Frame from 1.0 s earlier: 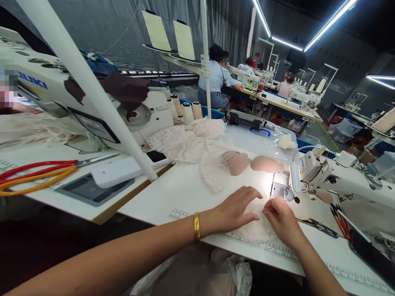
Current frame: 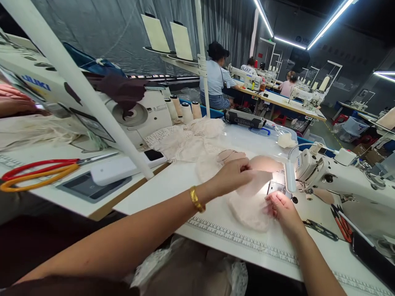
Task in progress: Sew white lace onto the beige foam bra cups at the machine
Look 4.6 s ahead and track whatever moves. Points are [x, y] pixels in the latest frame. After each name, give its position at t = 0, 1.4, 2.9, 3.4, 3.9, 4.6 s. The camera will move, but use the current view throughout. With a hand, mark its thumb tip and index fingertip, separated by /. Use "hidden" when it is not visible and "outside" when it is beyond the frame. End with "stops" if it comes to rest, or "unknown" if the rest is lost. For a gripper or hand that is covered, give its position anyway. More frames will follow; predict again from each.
white lace piece: [250, 210] [274, 204] [274, 200] [274, 200] [276, 184] [250, 211]
beige foam bra cup: [256, 183] [275, 198] [276, 193] [276, 195] [276, 181] [254, 210]
left hand: [250, 174]/[249, 174] [268, 198]/[264, 204] [277, 193]/[281, 197] [271, 190]/[275, 197] unknown
right hand: [272, 193]/[267, 201] [286, 207]/[274, 203] [288, 204]/[282, 204] [289, 205]/[282, 202] [289, 203]/[281, 201] [268, 215]/[271, 203]

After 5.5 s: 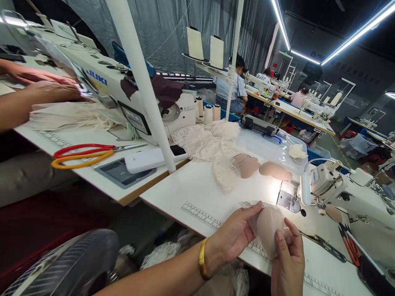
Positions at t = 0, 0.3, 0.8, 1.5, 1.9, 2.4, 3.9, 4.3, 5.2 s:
white lace piece: [267, 224] [270, 225] [276, 218] [289, 235] [292, 234] [292, 231] [287, 214] [288, 204] [290, 211]
beige foam bra cup: [270, 229] [274, 229] [278, 223] [288, 220] [292, 221] [292, 220] [286, 206] [288, 202] [291, 209]
left hand: [264, 203]/[267, 210] [271, 207]/[274, 209] [282, 209]/[286, 211] [271, 216]/[275, 223] [275, 218]/[279, 225] [276, 219]/[279, 223] [276, 203]/[282, 208] [276, 205]/[277, 206] [275, 203]/[280, 211]
right hand: [280, 233]/[285, 219] [281, 231]/[290, 216] [278, 239]/[295, 215] [301, 218]/[289, 217] [302, 218]/[290, 214] [303, 220]/[292, 217] [306, 220]/[295, 218] [309, 219]/[300, 211] [307, 216]/[297, 215]

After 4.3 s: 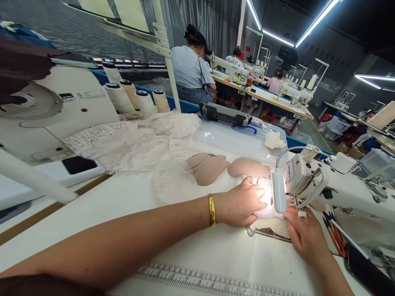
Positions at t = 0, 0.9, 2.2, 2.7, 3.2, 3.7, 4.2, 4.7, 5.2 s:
white lace piece: [267, 208] [270, 217] [268, 209] [269, 209] [269, 210] [268, 209] [266, 196] [266, 184] [265, 188]
beige foam bra cup: [267, 205] [270, 214] [268, 207] [269, 208] [269, 209] [269, 207] [266, 195] [267, 183] [266, 186]
left hand: [252, 212]/[253, 212] [250, 210]/[257, 220] [252, 203]/[264, 213] [254, 203]/[262, 212] [254, 204]/[263, 213] [258, 209]/[261, 212] [258, 216]/[253, 222] [264, 202]/[262, 208] [212, 245]/[220, 229]
right hand: [292, 222]/[281, 214] [289, 219]/[278, 219] [282, 215]/[277, 206] [290, 210]/[286, 208] [290, 212]/[287, 210] [287, 215]/[285, 211] [277, 224]/[271, 225] [279, 215]/[274, 210] [278, 225]/[274, 215]

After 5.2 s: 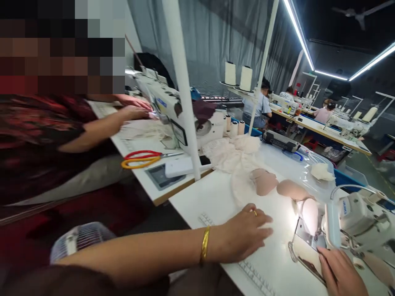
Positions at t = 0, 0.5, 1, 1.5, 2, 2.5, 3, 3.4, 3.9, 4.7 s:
white lace piece: [244, 189] [272, 244] [272, 251] [272, 252] [273, 253] [273, 268] [288, 217] [278, 234] [281, 230] [296, 222]
beige foam bra cup: [266, 183] [266, 183] [267, 182] [267, 182] [267, 201] [282, 221] [289, 209] [283, 236] [287, 238] [304, 244]
left hand: [262, 245]/[270, 234] [261, 278]/[275, 266] [257, 174]/[261, 171] [254, 175]/[259, 173] [260, 188]/[258, 191] [277, 241]/[286, 224] [274, 200]/[274, 203] [280, 216]/[275, 214] [285, 196]/[289, 194] [297, 236]/[291, 244]
right hand: [320, 261]/[315, 248] [294, 248]/[291, 238] [286, 232]/[285, 240] [287, 228]/[286, 236] [293, 225]/[286, 233] [284, 238]/[283, 242] [310, 245]/[301, 236] [303, 267]/[293, 263] [302, 262]/[294, 259] [322, 262]/[307, 252]

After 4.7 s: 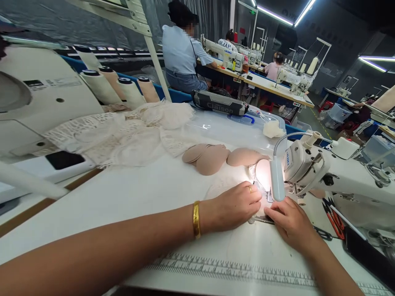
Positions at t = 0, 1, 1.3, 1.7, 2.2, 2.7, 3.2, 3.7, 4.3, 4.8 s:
white lace piece: [247, 193] [261, 207] [261, 205] [261, 199] [255, 200] [232, 232] [240, 237] [246, 237] [246, 235] [248, 229]
beige foam bra cup: [262, 206] [264, 201] [264, 200] [265, 192] [258, 198] [237, 239] [246, 241] [251, 238] [251, 237] [251, 231]
left hand: [252, 204]/[247, 214] [262, 198]/[261, 202] [263, 196]/[260, 201] [263, 192]/[262, 194] [240, 227]/[254, 218] [225, 222]/[234, 216] [231, 220]/[241, 217] [239, 214]/[246, 217] [252, 215]/[254, 215] [255, 212]/[258, 215]
right hand: [278, 214]/[264, 213] [277, 206]/[268, 203] [277, 206]/[270, 205] [277, 205]/[271, 203] [257, 206]/[261, 187] [249, 251]/[267, 213] [258, 238]/[275, 208] [256, 238]/[274, 209] [262, 232]/[274, 207] [251, 250]/[271, 208]

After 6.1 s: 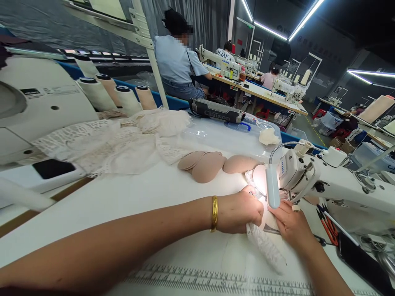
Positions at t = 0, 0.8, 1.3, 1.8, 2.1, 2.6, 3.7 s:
white lace piece: [265, 243] [266, 224] [261, 226] [269, 215] [269, 214] [263, 206] [262, 214]
beige foam bra cup: [268, 222] [266, 211] [262, 212] [268, 207] [268, 207] [264, 201] [264, 213]
left hand: [250, 224]/[247, 230] [249, 208]/[248, 213] [248, 204]/[246, 213] [260, 201]/[263, 207] [261, 203]/[262, 208] [258, 213]/[255, 204] [250, 204]/[254, 210]
right hand: [280, 212]/[265, 211] [276, 215]/[266, 215] [272, 225]/[262, 226] [283, 210]/[275, 205] [283, 208]/[276, 203] [275, 219]/[269, 206] [280, 214]/[266, 203]

